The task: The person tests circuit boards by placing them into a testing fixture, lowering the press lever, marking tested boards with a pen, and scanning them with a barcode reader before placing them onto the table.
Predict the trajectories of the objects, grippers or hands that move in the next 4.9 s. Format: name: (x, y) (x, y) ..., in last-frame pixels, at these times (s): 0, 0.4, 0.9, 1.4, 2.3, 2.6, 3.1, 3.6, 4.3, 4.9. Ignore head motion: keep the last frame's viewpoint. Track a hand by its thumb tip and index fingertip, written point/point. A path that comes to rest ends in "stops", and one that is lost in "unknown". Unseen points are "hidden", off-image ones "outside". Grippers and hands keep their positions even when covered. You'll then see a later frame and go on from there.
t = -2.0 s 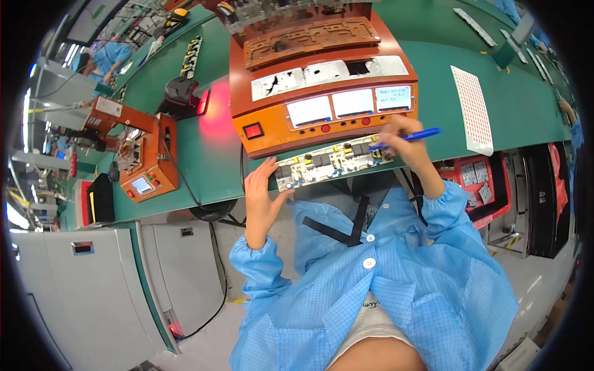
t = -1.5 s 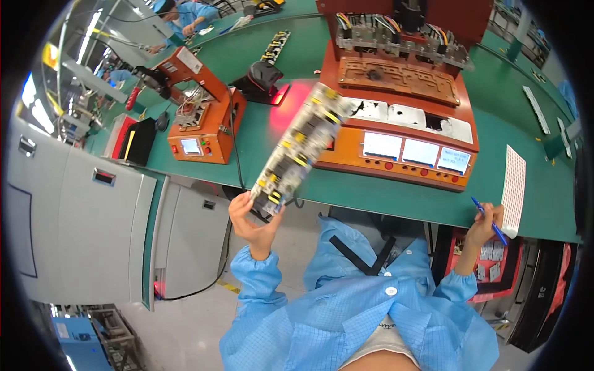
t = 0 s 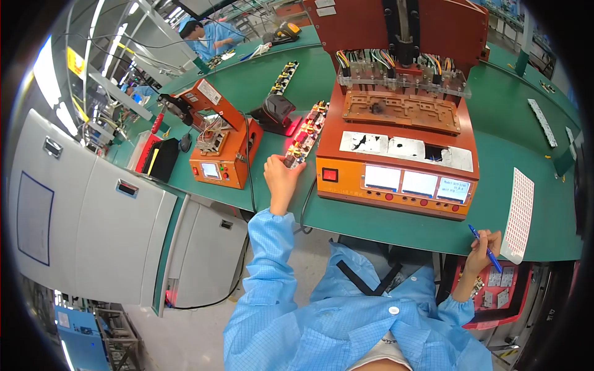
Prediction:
blue pen: (485, 249) (484, 248) (485, 249) (485, 249) (484, 249) (484, 248) (480, 247) (480, 252) (539, 139) (533, 126)
long white circuit board: (307, 134) (307, 133) (308, 131) (315, 116) (315, 114) (317, 114) (327, 86) hidden hidden hidden
long white circuit board: (543, 122) (543, 122) (543, 122) (543, 122) (543, 122) (543, 122) (543, 122) (543, 122) (533, 115) (529, 113)
left hand: (303, 165)/(284, 160) (303, 163)/(283, 159) (303, 160)/(286, 156) (313, 141)/(294, 138) (312, 138)/(296, 137) (317, 138)/(300, 134) (325, 97)/(313, 95) (324, 62)/(323, 61) (383, 213)/(376, 196) (383, 215)/(374, 199)

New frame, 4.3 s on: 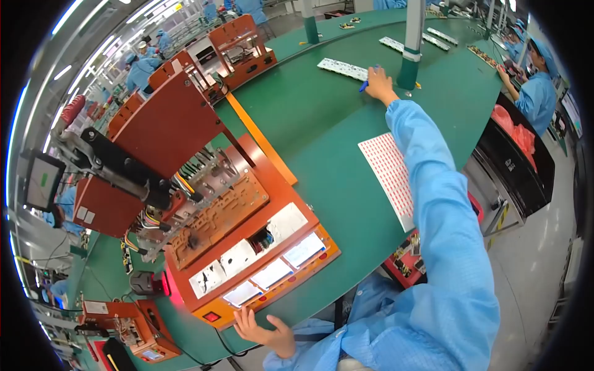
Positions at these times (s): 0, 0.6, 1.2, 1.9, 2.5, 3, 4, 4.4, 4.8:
blue pen: (367, 83) (352, 81) (441, 139) (346, 228) (324, 260) (272, 207) (60, 86) (132, 268) (298, 198)
long white circuit board: (345, 70) (339, 75) (368, 131) (286, 270) (249, 264) (208, 215) (218, 220) stops
red-handled press lever: (73, 109) (73, 109) (73, 109) (73, 109) (73, 109) (72, 103) (70, 94) (104, 220) (104, 210)
left hand: (266, 316)/(249, 311) (269, 315)/(252, 312) (287, 307)/(268, 301) (263, 296)/(245, 277) (229, 309)/(203, 302) (185, 263)/(169, 254) (345, 335)/(353, 330) (337, 326)/(341, 318) (332, 324)/(335, 318)
right hand: (366, 85)/(369, 70) (349, 90)/(359, 82) (419, 142)/(413, 149) (319, 244)/(338, 233) (308, 264)/(313, 255) (260, 215)/(263, 203) (50, 103)/(55, 84) (115, 274)/(117, 273) (273, 192)/(286, 192)

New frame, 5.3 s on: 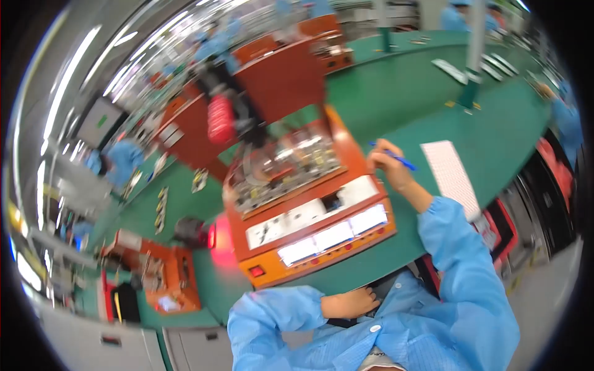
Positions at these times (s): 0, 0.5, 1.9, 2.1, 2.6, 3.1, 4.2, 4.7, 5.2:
blue pen: (394, 156) (387, 166) (388, 176) (388, 176) (384, 178) (384, 178) hidden (383, 179) (383, 180)
right hand: (374, 154)/(379, 157) (366, 165)/(375, 167) (370, 170)/(379, 175) (370, 170)/(379, 176) (363, 174)/(368, 175) (363, 173)/(371, 176) unknown

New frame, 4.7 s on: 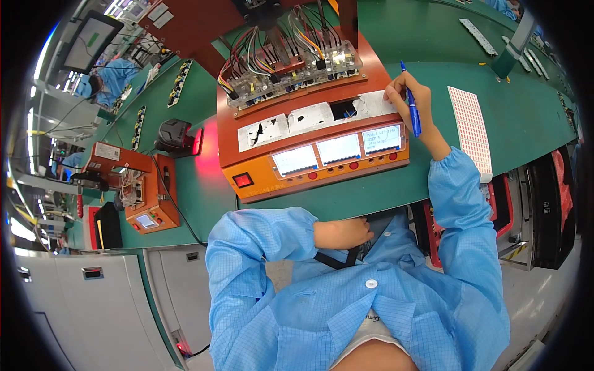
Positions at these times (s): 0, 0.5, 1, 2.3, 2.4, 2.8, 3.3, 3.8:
blue pen: (410, 99) (410, 100) (410, 99) (410, 100) (410, 100) (409, 99) (335, 11) (256, 18)
left hand: (358, 237)/(364, 231) (359, 236)/(362, 231) (358, 237)/(363, 232) (358, 236)/(364, 231) (358, 237)/(364, 231) (359, 238)/(364, 232) (380, 238)/(392, 226) (375, 185)/(385, 167)
right hand: (387, 87)/(396, 93) (387, 86)/(396, 92) (387, 86)/(396, 93) (388, 87)/(397, 93) (388, 87)/(397, 93) (388, 87)/(397, 94) (259, 2)/outside (203, 1)/outside

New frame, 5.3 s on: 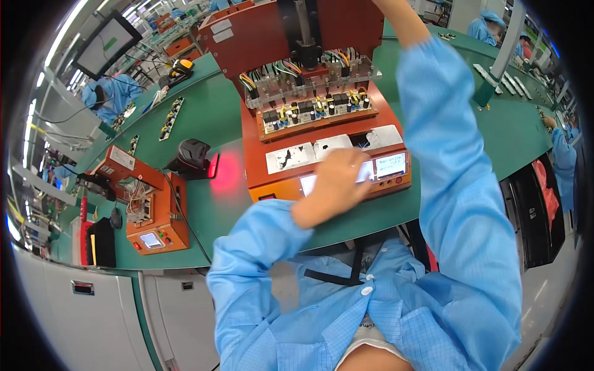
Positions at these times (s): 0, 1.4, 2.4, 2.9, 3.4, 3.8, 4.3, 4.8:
blue pen: hidden (358, 209) (383, 223) (431, 191) (449, 87) (441, 77) (485, 106) (479, 179)
long white circuit board: (316, 110) (288, 160) (303, 187) (342, 229) stops
long white circuit board: (456, 75) (456, 75) (456, 75) (456, 75) (439, 67) (436, 66) (446, 81) (417, 182)
left hand: (352, 170)/(351, 156) (240, 142)/(228, 131) (248, 186)/(234, 177) (308, 248)/(295, 248) (311, 237)/(297, 238) (318, 238)/(300, 238) (317, 234)/(301, 230) (385, 188)/(398, 172)
right hand: outside (330, 216)/(355, 199) (355, 227)/(374, 208) (414, 187)/(425, 178) (449, 87)/(453, 81) (439, 79)/(446, 79) (471, 104)/(467, 106) (470, 186)/(469, 188)

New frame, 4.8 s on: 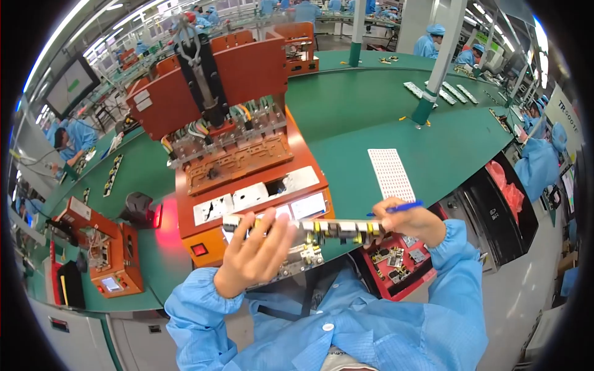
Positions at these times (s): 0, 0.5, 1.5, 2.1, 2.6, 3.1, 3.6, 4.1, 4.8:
blue pen: (396, 209) (326, 197) (303, 148) (299, 149) (280, 180) (258, 218) (233, 262) (231, 277) (263, 266)
long white circuit board: (304, 229) (263, 197) (237, 161) (239, 157) (240, 162) stops
left hand: (282, 236)/(288, 221) (231, 218)/(211, 194) (191, 189)/(183, 184) (196, 193)/(186, 182) (181, 215)/(168, 201) unknown
right hand: (383, 218)/(387, 220) (310, 195)/(320, 189) (290, 139)/(301, 143) (293, 139)/(296, 143) (262, 44)/(272, 44) unknown

